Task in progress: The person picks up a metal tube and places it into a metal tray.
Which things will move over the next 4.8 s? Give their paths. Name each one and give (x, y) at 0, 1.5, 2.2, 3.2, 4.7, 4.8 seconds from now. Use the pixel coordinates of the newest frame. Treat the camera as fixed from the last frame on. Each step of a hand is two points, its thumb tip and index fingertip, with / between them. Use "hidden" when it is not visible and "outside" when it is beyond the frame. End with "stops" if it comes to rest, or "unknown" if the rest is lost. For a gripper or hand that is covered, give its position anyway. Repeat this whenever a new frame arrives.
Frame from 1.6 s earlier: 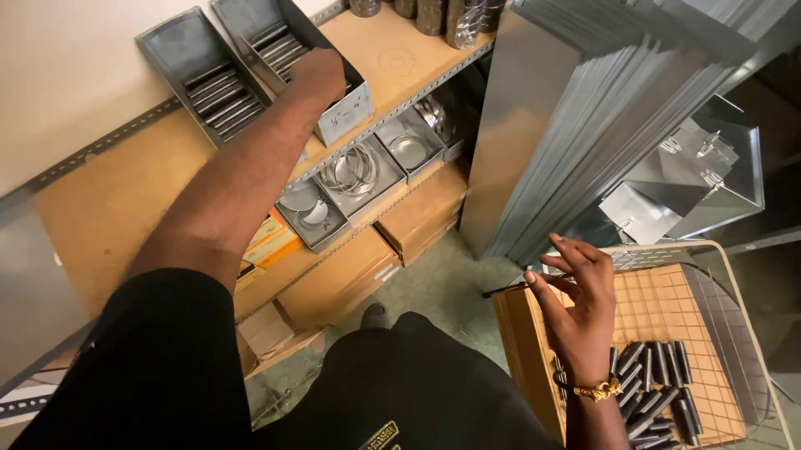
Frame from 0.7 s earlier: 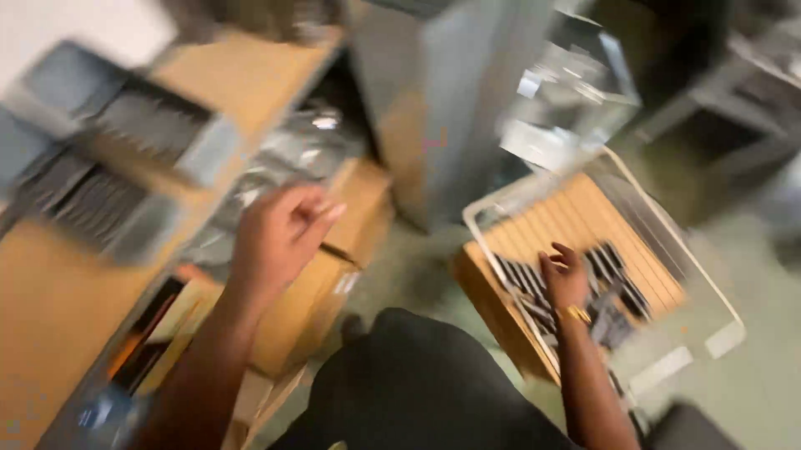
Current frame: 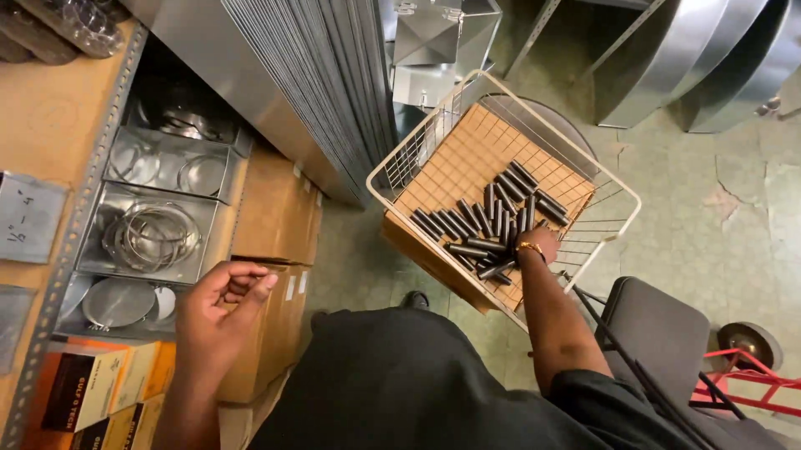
left hand: (269, 280)/(267, 274) (11, 275)/outside outside outside (453, 253)/(453, 243) (465, 258)/(465, 243)
right hand: (526, 236)/(537, 237) (260, 248)/(239, 219) outside outside (506, 261)/(506, 251) (521, 267)/(518, 258)

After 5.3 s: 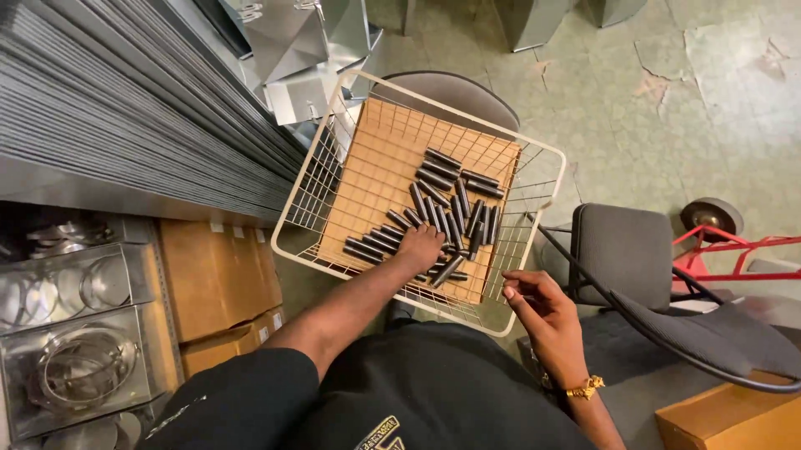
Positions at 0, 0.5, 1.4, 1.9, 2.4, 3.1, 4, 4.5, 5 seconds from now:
dark metal tube: (451, 250) (373, 247) outside outside hidden hidden hidden hidden hidden
dark metal tube: hidden hidden hidden hidden hidden hidden hidden (419, 261) (402, 253)
left hand: (438, 254)/(436, 242) (395, 254)/(389, 247) outside outside outside outside outside (172, 328)/(140, 320) (226, 320)/(199, 318)
right hand: (508, 291)/(502, 278) (425, 274)/(420, 261) outside outside outside outside (338, 281)/(344, 272) (409, 273)/(416, 255) (402, 261)/(401, 251)

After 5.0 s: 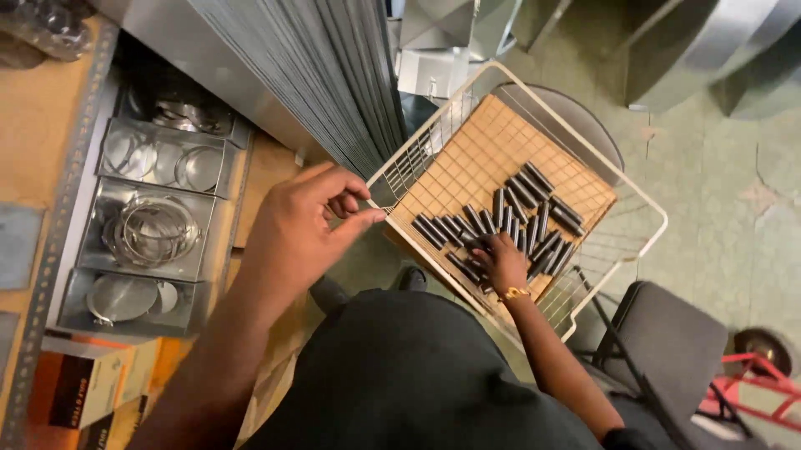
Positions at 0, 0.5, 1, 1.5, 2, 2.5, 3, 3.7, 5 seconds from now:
dark metal tube: (479, 244) (363, 271) outside outside hidden hidden hidden hidden hidden
left hand: (383, 218)/(366, 207) (362, 292)/(351, 243) outside outside outside outside (45, 275)/(27, 256) (250, 284)/(245, 269) (219, 315)/(221, 296)
right hand: (477, 251)/(479, 242) (379, 266)/(371, 232) (247, 261)/(228, 231) (149, 246)/(135, 228) (97, 241)/(84, 224) (145, 224)/(134, 204) (414, 205)/(418, 204) (482, 244)/(494, 232) (454, 212)/(465, 204)

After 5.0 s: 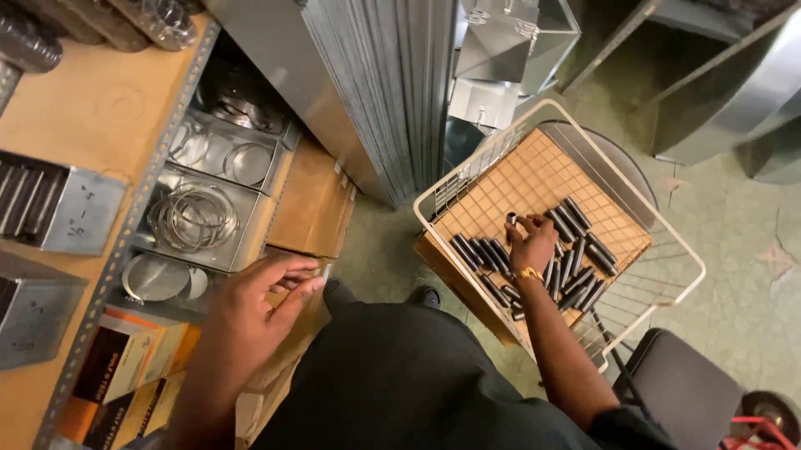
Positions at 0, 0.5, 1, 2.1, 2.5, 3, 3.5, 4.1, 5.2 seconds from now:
dark metal tube: (516, 225) (320, 282) outside hidden hidden hidden hidden hidden hidden
dark metal tube: hidden hidden hidden hidden hidden hidden (507, 253) (490, 237) outside
left hand: (316, 285)/(319, 268) (311, 290)/(286, 259) outside outside outside (248, 259)/(238, 246) (321, 267)/(313, 252) (320, 273)/(308, 257) outside
right hand: (506, 226)/(517, 220) (339, 285)/(333, 257) (224, 244)/(202, 197) (226, 196)/(214, 159) (276, 200)/(274, 165) (488, 253)/(496, 249) (484, 266)/(496, 260) (486, 244)/(494, 242) (92, 304)/(14, 255)

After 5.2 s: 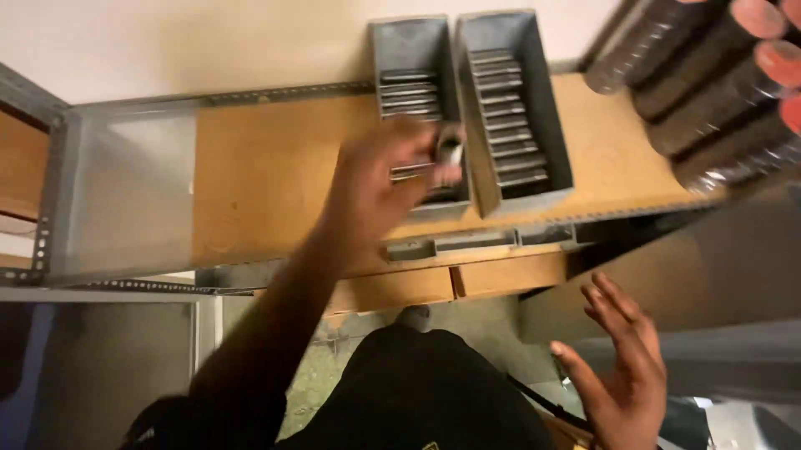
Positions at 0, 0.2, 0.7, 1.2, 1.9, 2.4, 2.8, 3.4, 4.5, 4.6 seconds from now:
dark metal tube: (447, 148) (442, 106) hidden hidden hidden hidden hidden hidden hidden hidden
dark metal tube: hidden hidden hidden hidden outside outside outside outside (433, 100) (428, 106)
left hand: (453, 172)/(455, 147) (441, 123)/(430, 116) (414, 123)/(420, 125) (422, 132)/(433, 117) (591, 401)/(599, 389) (608, 427)/(609, 417) outside/(628, 438) outside/(657, 441) (427, 122)/(431, 93) (418, 128)/(423, 100)
right hand: (554, 346)/(591, 289) (569, 323)/(589, 287) (625, 345)/(635, 320) (684, 408)/(692, 395) outside outside outside outside (592, 399)/(616, 373) (590, 393)/(615, 368)

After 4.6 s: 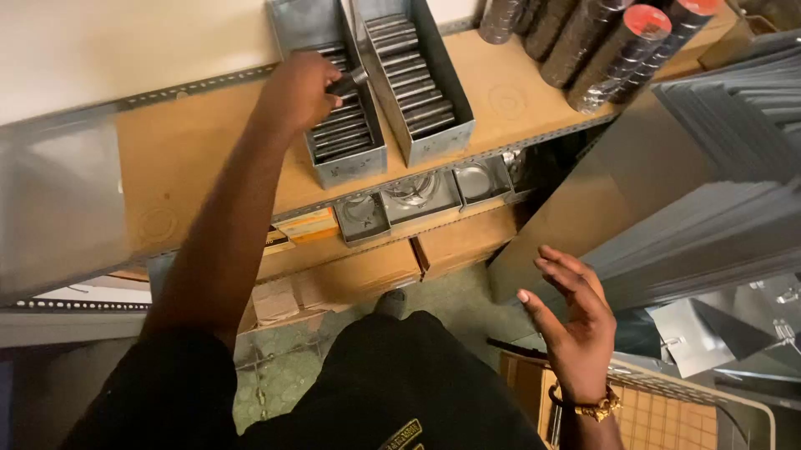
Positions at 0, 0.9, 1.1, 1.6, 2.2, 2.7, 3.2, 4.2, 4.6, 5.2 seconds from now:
dark metal tube: hidden hidden hidden hidden hidden hidden hidden (563, 432) (564, 426) (695, 408)
left hand: (341, 104)/(341, 78) (311, 104)/(313, 107) (313, 103)/(319, 107) (316, 105)/(322, 113) (319, 112)/(324, 115) (316, 109)/(325, 109) (515, 153)/(505, 145) (679, 380)/(686, 369) (661, 370)/(667, 357) (684, 386)/(690, 346)
right hand: (520, 293)/(535, 265) (524, 291)/(540, 264) (523, 292)/(537, 265) (528, 294)/(543, 269) (529, 296)/(544, 269) (530, 299)/(544, 273) (574, 347)/(594, 326) (564, 438)/(565, 436) (562, 433)/(565, 434) (694, 422)/(703, 406)

